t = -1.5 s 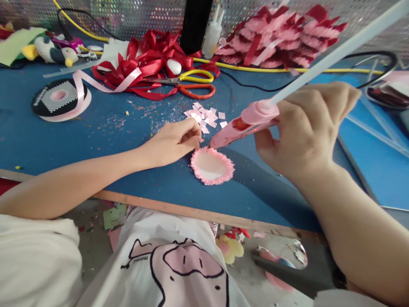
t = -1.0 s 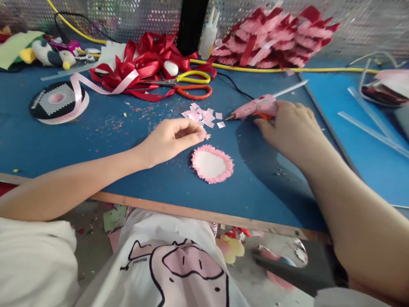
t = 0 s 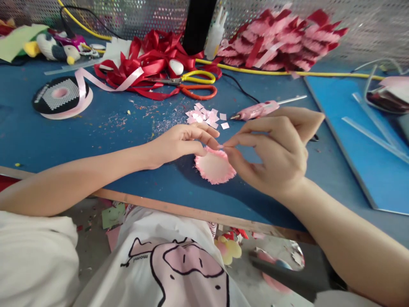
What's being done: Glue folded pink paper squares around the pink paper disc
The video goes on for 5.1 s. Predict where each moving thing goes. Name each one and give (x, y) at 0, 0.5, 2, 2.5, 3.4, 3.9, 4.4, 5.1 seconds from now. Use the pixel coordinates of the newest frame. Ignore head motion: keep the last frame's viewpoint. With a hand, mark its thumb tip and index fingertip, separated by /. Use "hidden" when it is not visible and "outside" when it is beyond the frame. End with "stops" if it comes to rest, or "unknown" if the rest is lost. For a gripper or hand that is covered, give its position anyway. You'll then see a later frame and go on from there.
pink fringed paper disc: (215, 165) (216, 166) (218, 168) (218, 168) (214, 171) (211, 176) stops
small pink paper square: (220, 147) (218, 149) (209, 151) (210, 151) hidden hidden hidden hidden
left hand: (204, 153)/(214, 155) (199, 154)/(212, 156) (195, 158)/(205, 154) (195, 158)/(205, 153) (195, 158)/(203, 155) (181, 123)/(189, 119) (186, 119)/(189, 124) (195, 118)/(197, 117)
right hand: (225, 146)/(223, 143) (223, 146)/(221, 144) (221, 146)/(216, 149) (225, 148)/(215, 152) (236, 143)/(214, 140) (243, 136)/(221, 134) (253, 124)/(232, 126) (237, 127)/(229, 127)

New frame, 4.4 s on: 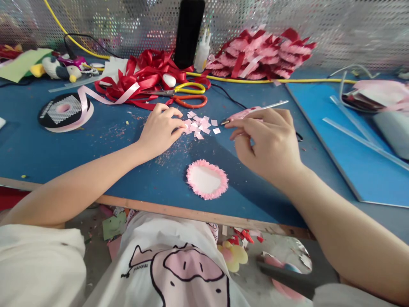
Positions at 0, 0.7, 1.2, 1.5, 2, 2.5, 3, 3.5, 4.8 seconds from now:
pink hot glue gun: (249, 113) (249, 113) (249, 113) (249, 113) (249, 113) (249, 113) (253, 117) (232, 118) (225, 122)
small pink paper square: hidden (191, 123) (207, 146) (210, 142) (206, 147) (206, 149) (196, 152) stops
left hand: (181, 127)/(184, 131) (189, 126)/(191, 124) (209, 147)/(205, 136) (209, 148)/(211, 146) (210, 148)/(203, 152) (202, 148)/(198, 152) (190, 151)/(189, 151) (188, 148)/(189, 149) (188, 148)/(189, 150)
right hand: (242, 129)/(223, 131) (227, 132)/(220, 133) (210, 145)/(210, 149) (212, 142)/(211, 145) (211, 145)/(209, 142) (212, 147)/(209, 151) (249, 127)/(261, 131) (228, 134)/(246, 127) (229, 132)/(237, 131)

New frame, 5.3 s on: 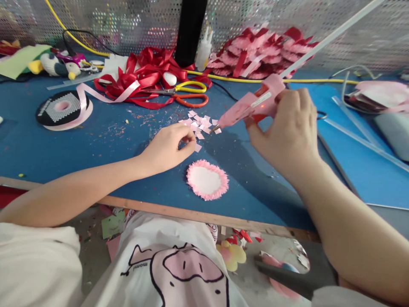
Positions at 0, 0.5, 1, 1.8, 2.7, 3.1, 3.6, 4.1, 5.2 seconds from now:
pink hot glue gun: (254, 102) (250, 116) stops
small pink paper square: (197, 148) (206, 142) (207, 145) (212, 145) (217, 145) (218, 146) (213, 148) (207, 150) (205, 156)
left hand: (190, 144)/(191, 148) (205, 140)/(195, 142) (218, 149)/(198, 144) (208, 151)/(210, 142) (220, 149)/(215, 148) (218, 150)/(212, 152) (207, 148)/(205, 154) (202, 149)/(202, 155) (201, 162)/(198, 160)
right hand: (247, 121)/(262, 103) (222, 133)/(221, 134) (209, 149)/(208, 148) (216, 145)/(211, 148) (218, 144)/(214, 154) (218, 145)/(217, 160) (212, 149)/(211, 154) (209, 152)/(209, 153) (205, 156)/(202, 155)

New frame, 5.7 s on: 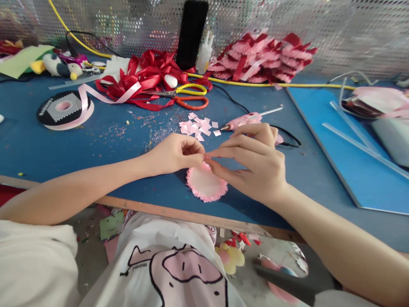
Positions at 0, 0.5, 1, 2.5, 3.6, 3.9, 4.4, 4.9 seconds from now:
pink hot glue gun: (249, 119) (249, 119) (249, 119) (249, 119) (249, 122) (248, 111) (235, 127) (233, 130)
pink fringed paper disc: (207, 182) (207, 182) (207, 182) (207, 182) (207, 182) (207, 182) (205, 171) (205, 171)
left hand: (204, 162)/(200, 161) (211, 162)/(205, 156) (206, 158)/(201, 143) (208, 154)/(203, 156) (190, 141)/(190, 146) (194, 139)/(192, 143) (194, 142)/(193, 144) (195, 142)/(193, 145)
right hand: (207, 157)/(206, 157) (215, 150)/(213, 155) (211, 153)/(208, 155) (212, 152)/(208, 143) (244, 135)/(261, 135) (243, 127)/(258, 112) (233, 133)/(236, 124) (238, 129)/(235, 119)

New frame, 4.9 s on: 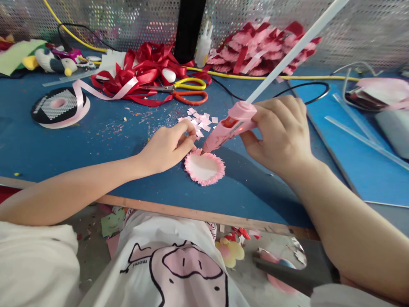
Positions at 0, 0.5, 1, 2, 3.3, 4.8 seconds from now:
pink hot glue gun: (233, 125) (236, 126) (255, 102) (258, 114) stops
pink fringed paper disc: (204, 167) (206, 167) (206, 168) (206, 168) (209, 174) (203, 180)
small pink paper square: hidden hidden (199, 143) (209, 147) (205, 155) hidden
left hand: (194, 138)/(192, 141) (195, 139)/(192, 143) (194, 145)/(194, 147) (205, 144)/(204, 155) (191, 158)/(205, 152) (185, 135)/(193, 135)
right hand: (238, 124)/(235, 114) (240, 126)/(237, 114) (253, 116)/(267, 90) (216, 146)/(212, 145) (212, 157)/(211, 161) (221, 161)/(229, 157)

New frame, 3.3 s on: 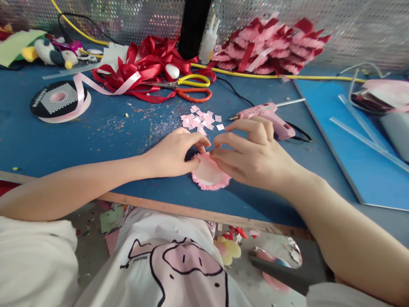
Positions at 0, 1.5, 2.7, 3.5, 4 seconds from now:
small pink paper square: hidden hidden (197, 121) (211, 140) (211, 142)
left hand: (193, 157)/(208, 150) (188, 132)/(196, 133) (189, 126)/(195, 123) (208, 146)/(210, 146) (209, 144)/(202, 146)
right hand: (214, 155)/(213, 160) (224, 160)/(232, 156) (220, 142)/(217, 145) (215, 143)/(211, 147) (217, 143)/(212, 147)

